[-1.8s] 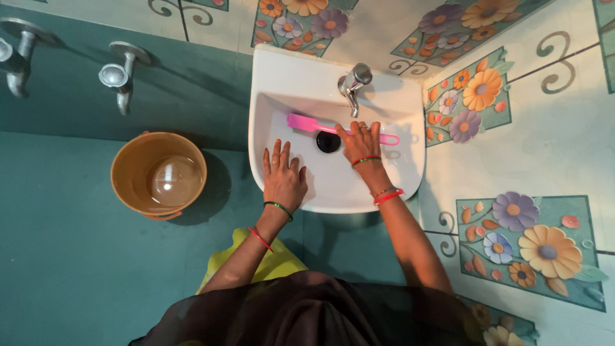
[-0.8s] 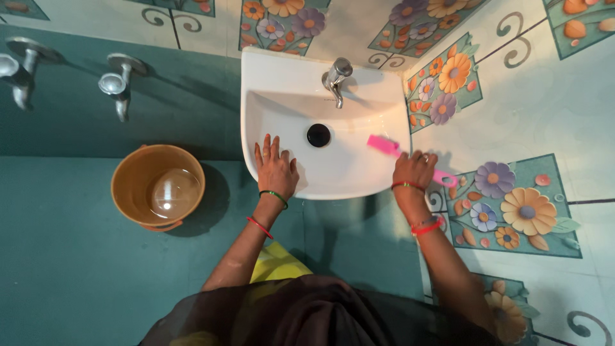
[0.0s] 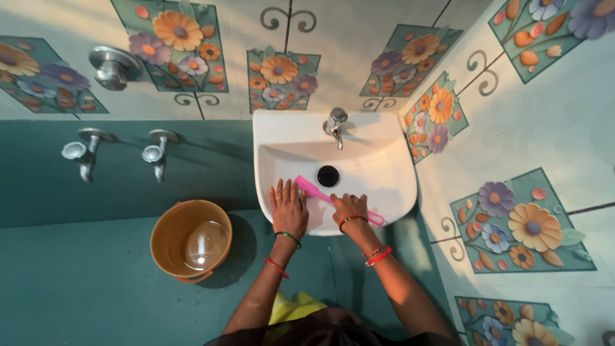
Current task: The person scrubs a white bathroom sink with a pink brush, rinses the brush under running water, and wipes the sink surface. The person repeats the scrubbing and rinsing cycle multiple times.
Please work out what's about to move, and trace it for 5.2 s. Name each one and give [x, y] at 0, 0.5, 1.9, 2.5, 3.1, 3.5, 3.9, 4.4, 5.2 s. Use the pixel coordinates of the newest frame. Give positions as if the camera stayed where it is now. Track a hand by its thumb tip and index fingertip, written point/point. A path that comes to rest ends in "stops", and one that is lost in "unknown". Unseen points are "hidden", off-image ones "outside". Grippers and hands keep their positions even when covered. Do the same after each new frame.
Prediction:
pink long-handled scrub brush: [334, 200] [321, 166] [342, 163] [372, 160] [393, 159] [401, 157] [419, 148] [413, 150] [317, 167]
right hand: [339, 213]/[335, 200] [335, 180]/[317, 161] [355, 174]/[341, 160] [381, 172]/[368, 158] [401, 171]/[387, 158] [406, 168]/[396, 157] [418, 148]/[418, 151] [413, 152]/[412, 154] [325, 174]/[313, 166]

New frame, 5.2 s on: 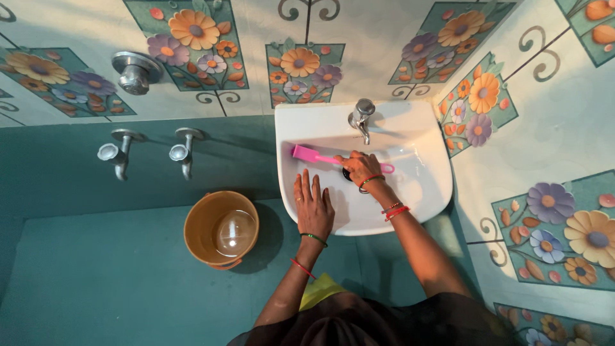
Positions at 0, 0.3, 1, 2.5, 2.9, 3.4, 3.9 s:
pink long-handled scrub brush: [340, 161] [338, 187] [440, 196] [456, 236] [443, 246] [385, 266] [325, 256]
left hand: [326, 191]/[315, 177] [327, 191]/[311, 172] [329, 189]/[313, 174] [327, 185]/[312, 172] [326, 185]/[311, 172] [331, 192]/[324, 178] [301, 246]/[303, 254]
right hand: [349, 167]/[336, 159] [349, 190]/[347, 188] [440, 196]/[437, 199] [452, 257]/[459, 229] [438, 266]/[445, 239] [387, 290]/[386, 260] [332, 281]/[328, 250]

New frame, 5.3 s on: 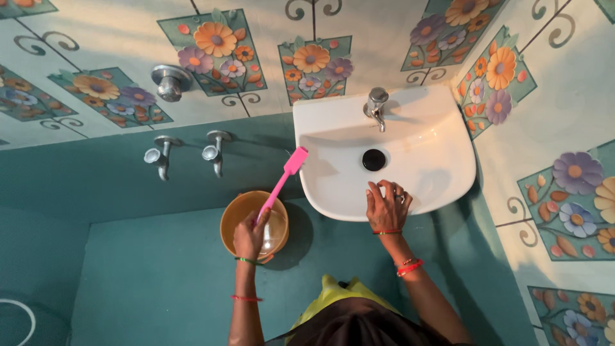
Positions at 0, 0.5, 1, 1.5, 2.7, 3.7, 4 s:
pink long-handled scrub brush: [273, 196] [276, 148] [319, 149] [317, 145] [278, 148] [333, 143] [365, 139]
left hand: [268, 210]/[263, 210] [276, 151]/[269, 153] [317, 153]/[313, 153] [319, 149]/[314, 150] [278, 149]/[271, 148] [331, 144]/[325, 147] [361, 144]/[353, 146]

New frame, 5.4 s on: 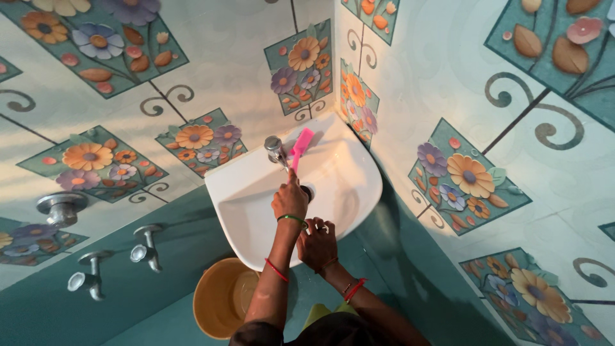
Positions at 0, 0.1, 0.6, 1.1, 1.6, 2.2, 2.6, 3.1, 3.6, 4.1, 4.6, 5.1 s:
pink long-handled scrub brush: [293, 171] [299, 167] [328, 153] [303, 167] [262, 183] [263, 191] [267, 208] [249, 209] [242, 205] [237, 199] [215, 215] [232, 228]
left hand: [297, 185]/[292, 169] [304, 180]/[298, 164] [332, 165]/[328, 148] [305, 185]/[301, 164] [262, 198]/[262, 180] [260, 202]/[262, 187] [262, 220]/[266, 205] [246, 220]/[248, 204] [239, 217]/[241, 201] [238, 212]/[238, 196] [217, 227]/[213, 213] [239, 244]/[232, 229]

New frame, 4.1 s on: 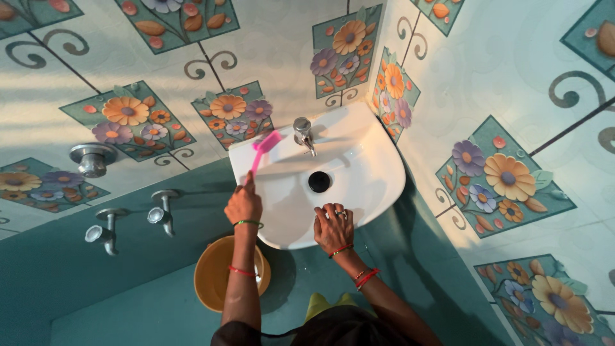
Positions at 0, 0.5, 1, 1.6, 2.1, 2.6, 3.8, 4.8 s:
pink long-handled scrub brush: [251, 175] [227, 189] [243, 203] [323, 197] [388, 136] [367, 145] [378, 132] [313, 189]
left hand: [250, 189]/[252, 173] [228, 201]/[226, 186] [249, 220]/[243, 204] [320, 236]/[315, 223] [294, 217]/[284, 214] [294, 218]/[283, 213] [296, 220]/[282, 215] [289, 223]/[285, 215]
right hand: [317, 218]/[317, 209] [317, 217]/[317, 210] [317, 217]/[316, 209] [322, 207]/[322, 195] [381, 133]/[383, 132] [365, 147]/[368, 148] [376, 137]/[378, 139] [310, 192]/[305, 188]

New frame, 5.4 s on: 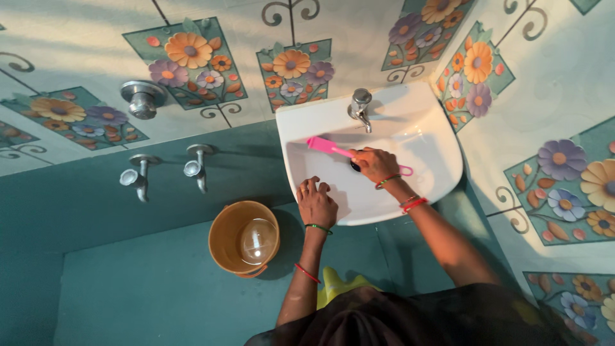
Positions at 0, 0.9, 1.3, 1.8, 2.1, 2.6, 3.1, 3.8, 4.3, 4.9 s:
pink long-handled scrub brush: [357, 157] [340, 159] [357, 155] [365, 156] [373, 170] [414, 179] [395, 146] [420, 164] [455, 161] [469, 180]
right hand: [356, 159]/[353, 158] [341, 161]/[335, 158] [354, 158]/[351, 152] [361, 158]/[360, 156] [374, 176]/[372, 173] [410, 182]/[407, 182] [389, 149]/[390, 152] [417, 169]/[414, 166] [443, 158]/[451, 161] [455, 179]/[467, 177]

